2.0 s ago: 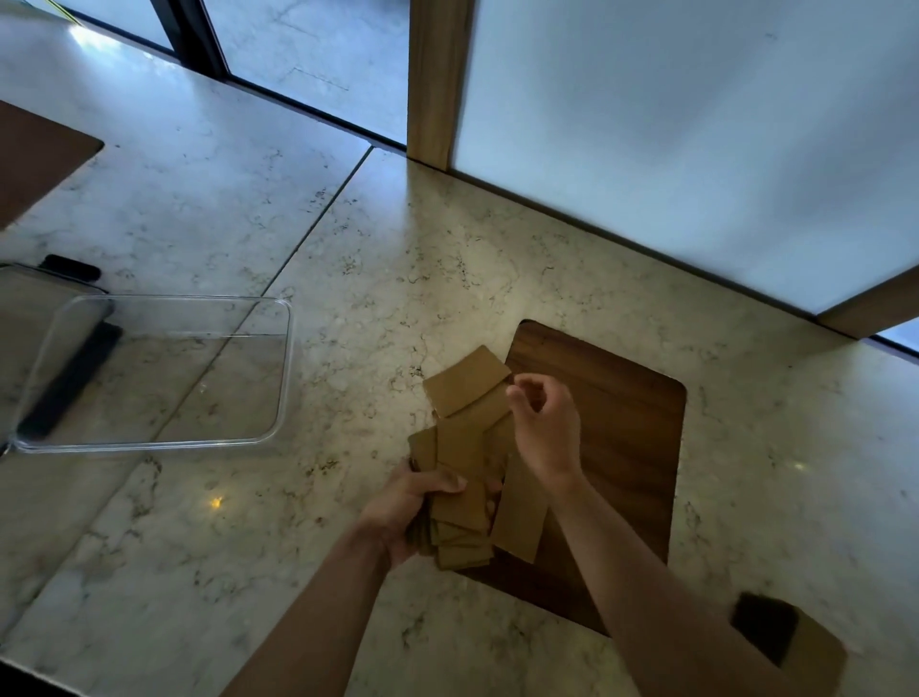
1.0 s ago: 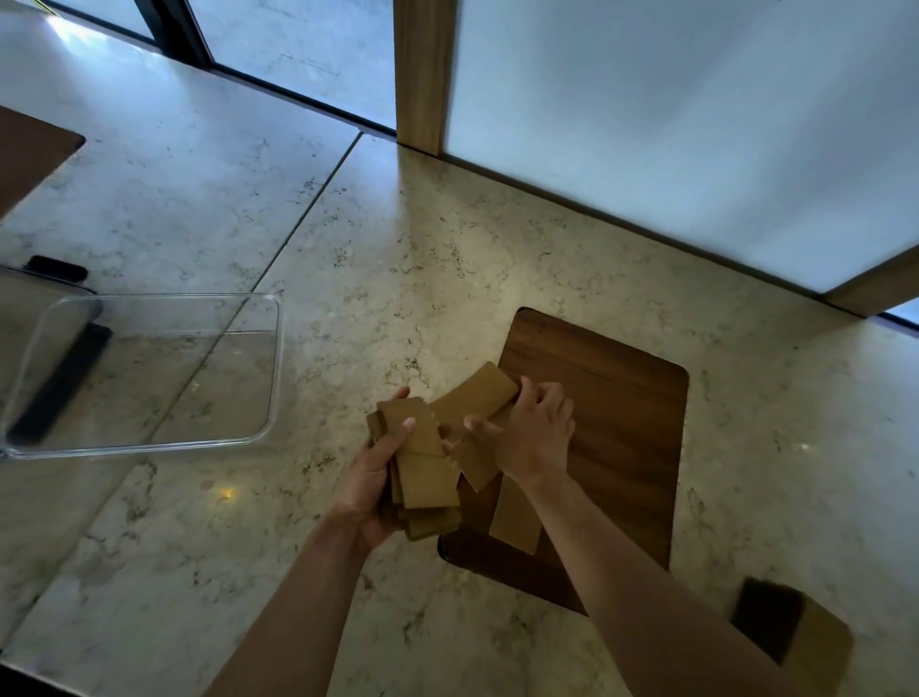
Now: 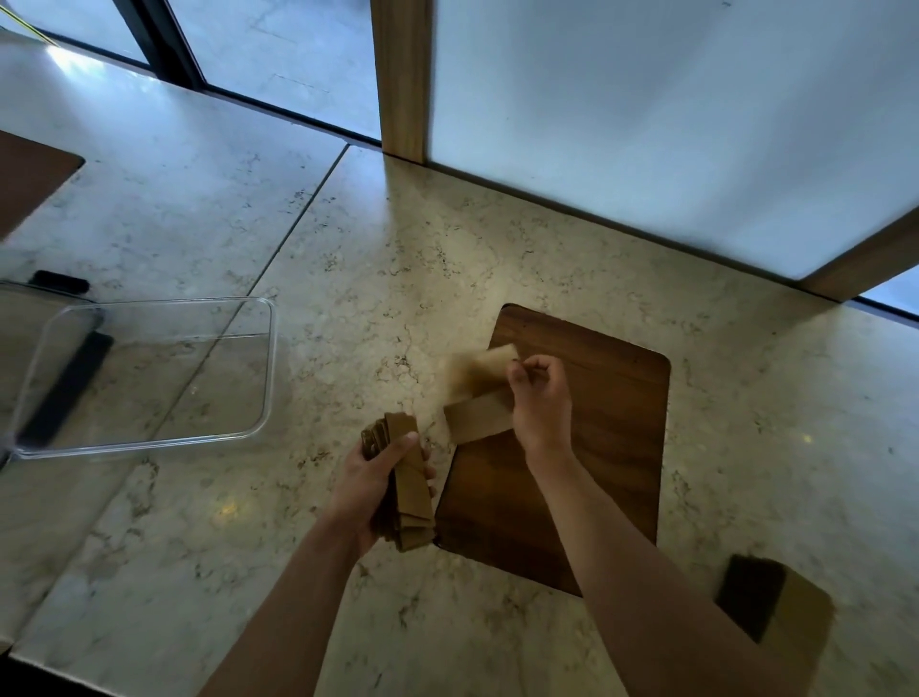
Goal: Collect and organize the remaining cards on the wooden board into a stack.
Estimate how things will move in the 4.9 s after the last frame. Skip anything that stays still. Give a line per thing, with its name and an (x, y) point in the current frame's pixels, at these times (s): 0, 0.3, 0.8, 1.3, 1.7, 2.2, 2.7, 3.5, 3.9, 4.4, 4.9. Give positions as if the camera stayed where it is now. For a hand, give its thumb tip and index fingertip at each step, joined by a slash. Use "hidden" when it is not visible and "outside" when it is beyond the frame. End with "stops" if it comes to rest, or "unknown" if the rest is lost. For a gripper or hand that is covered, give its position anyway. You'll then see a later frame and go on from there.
stack of brown cards: (405, 483) (409, 479) (486, 527) (522, 505) (543, 504) (546, 488) (604, 461) (563, 494) (533, 492) (564, 493) (530, 481)
brown card: (481, 371) (498, 391) hidden hidden hidden hidden hidden hidden hidden hidden hidden
brown card: (480, 417) (500, 434) hidden hidden hidden hidden hidden hidden hidden hidden hidden
left hand: (417, 438)/(409, 429) (422, 427)/(417, 431) (510, 486)/(510, 467) (502, 446)/(547, 473) (528, 449)/(559, 457) (576, 474)/(549, 429) (588, 452)/(538, 398) (555, 488)/(549, 452) (551, 476)/(542, 454) (566, 468)/(553, 430) (517, 434)/(552, 453)
right hand: (508, 364)/(517, 365) (532, 374)/(536, 377) (483, 426)/(475, 426) (591, 481)/(559, 497) (608, 474)/(584, 500) (571, 480)/(549, 488) (611, 482)/(619, 444) (595, 493)/(590, 461) (632, 483)/(618, 460) (597, 502)/(582, 478) (651, 491)/(635, 468)

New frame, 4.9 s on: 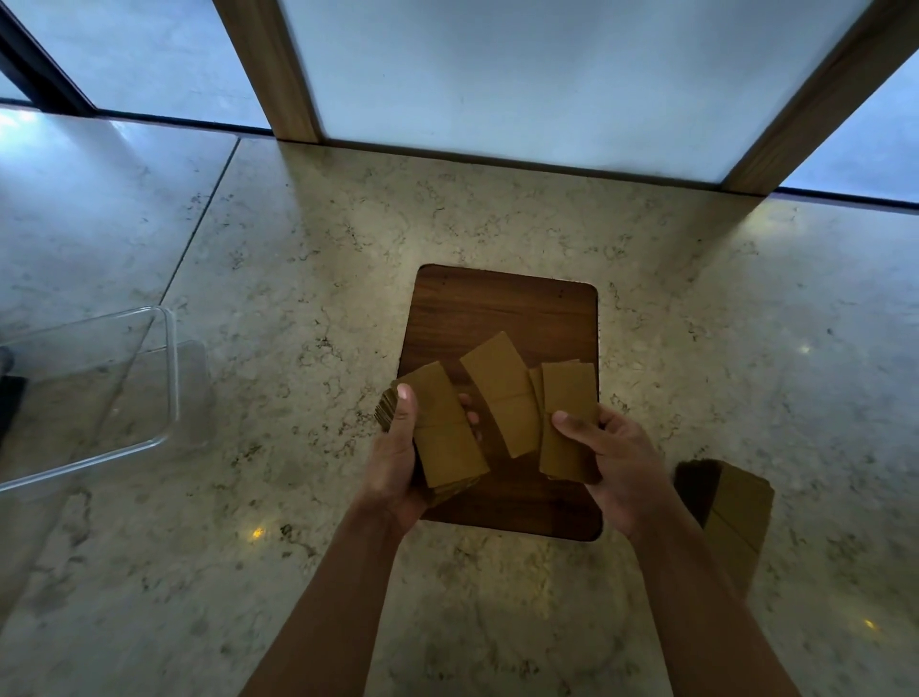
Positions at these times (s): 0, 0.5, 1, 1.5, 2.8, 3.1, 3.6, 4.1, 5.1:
stack of brown cards: (442, 428) (467, 438) (473, 434) (487, 450) (452, 436) (458, 442) (479, 454) (464, 425) (507, 397)
left hand: (412, 384)/(465, 398) (468, 426)/(474, 410) (463, 431)/(464, 399) (477, 422)/(488, 416) (471, 406)/(452, 367) (456, 399)/(455, 375) (461, 407)/(475, 397) (470, 389)/(452, 364) (467, 366)/(460, 351)
right hand: (559, 413)/(551, 396) (539, 425)/(529, 406) (558, 418)/(540, 408) (518, 426)/(512, 408) (471, 473)/(498, 462) (469, 473)/(499, 468) (543, 414)/(512, 406) (481, 426)/(456, 443) (556, 375)/(548, 364)

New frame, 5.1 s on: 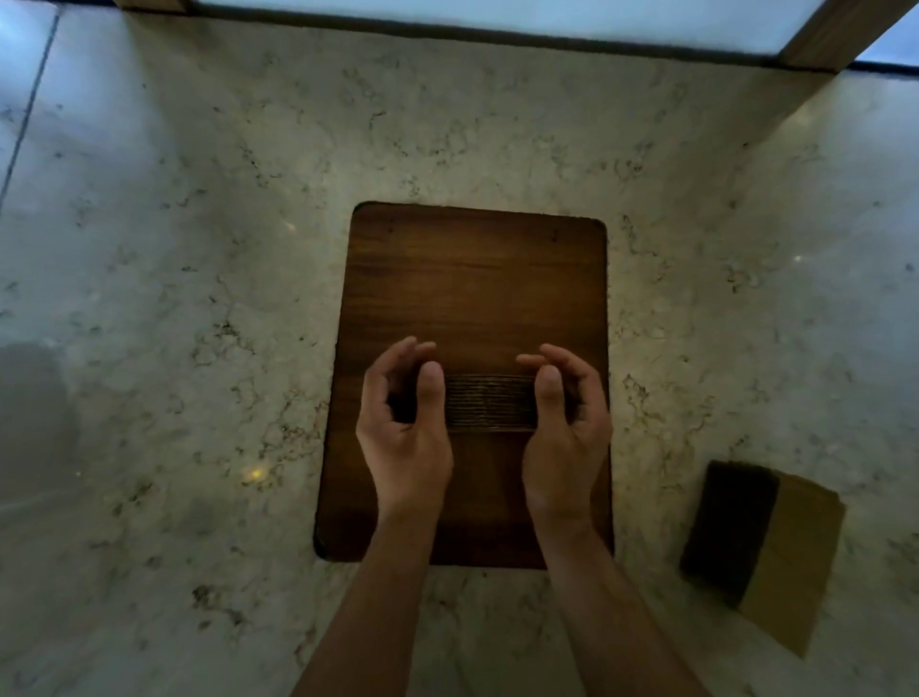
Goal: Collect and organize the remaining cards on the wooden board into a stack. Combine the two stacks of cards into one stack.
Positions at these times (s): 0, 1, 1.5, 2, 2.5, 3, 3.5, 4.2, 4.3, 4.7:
stack of brown cards: (485, 402) (465, 396) (892, 569) (810, 546) (851, 577) (823, 557) (800, 558) (676, 506) (579, 470) (445, 427)
left hand: (426, 362)/(415, 340) (428, 352)/(452, 348) (648, 444)/(655, 484) (803, 440)/(815, 517) (824, 444)/(811, 531) (843, 464)/(758, 494) (814, 474)/(750, 510) (616, 482)/(662, 512) (529, 464)/(581, 472) (401, 445)/(360, 353)
right hand: (553, 366)/(542, 350) (476, 426)/(471, 368) outside/(887, 595) (848, 574)/(822, 556) outside/(880, 569) (850, 565)/(847, 598) (845, 603)/(760, 562) (660, 615)/(695, 466) (563, 602)/(612, 423) (459, 501)/(443, 340)

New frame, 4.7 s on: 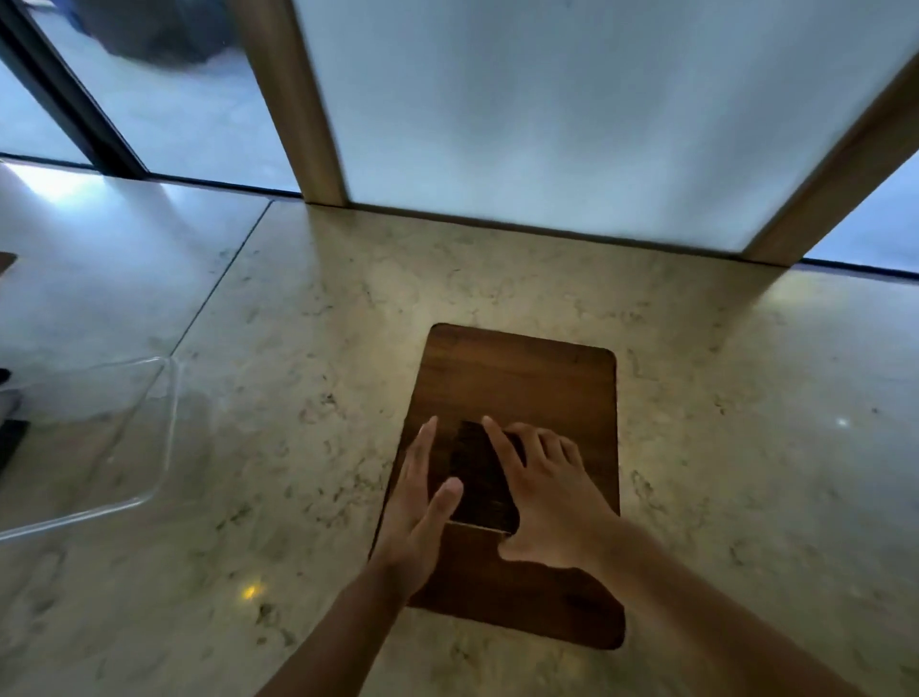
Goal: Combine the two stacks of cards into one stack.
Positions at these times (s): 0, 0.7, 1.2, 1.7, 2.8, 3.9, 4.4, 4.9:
stack of brown cards: (484, 477) (486, 471) (506, 481) (508, 482) (508, 479) (583, 528) (577, 541) (573, 555)
left hand: (455, 474)/(430, 415) (472, 458)/(453, 405) (452, 447)/(465, 412) (473, 443)/(494, 428) (471, 496)/(461, 408) (550, 467)/(559, 474) (546, 475)/(580, 480) (563, 502)/(546, 442)
right hand: (487, 549)/(487, 415) (490, 535)/(491, 405) (552, 457)/(572, 408) (539, 467)/(531, 415) (522, 522)/(520, 429) (620, 549)/(605, 519) (590, 517)/(589, 495) (547, 550)/(553, 467)

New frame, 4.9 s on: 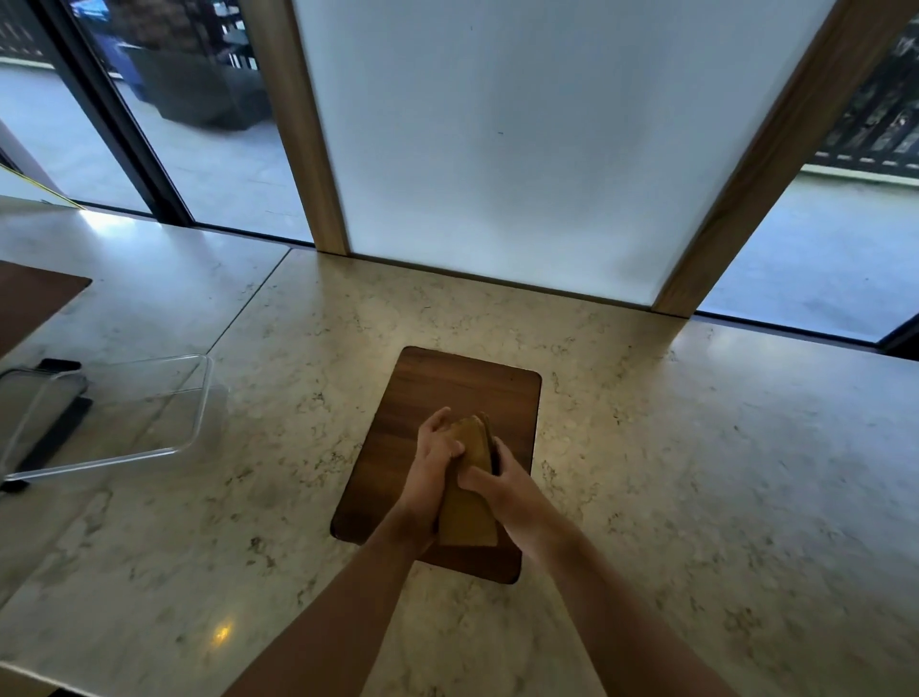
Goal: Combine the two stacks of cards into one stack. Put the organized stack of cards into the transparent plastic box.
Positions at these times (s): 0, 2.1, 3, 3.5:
stack of brown cards: (468, 483) (431, 437) (45, 399) (43, 415)
left hand: (459, 442)/(457, 409) (396, 369)/(431, 394) outside/(9, 381) (28, 369)/(66, 390)
right hand: (446, 470)/(468, 434) (423, 435)/(427, 410) (38, 400)/(38, 397) (10, 403)/(43, 409)

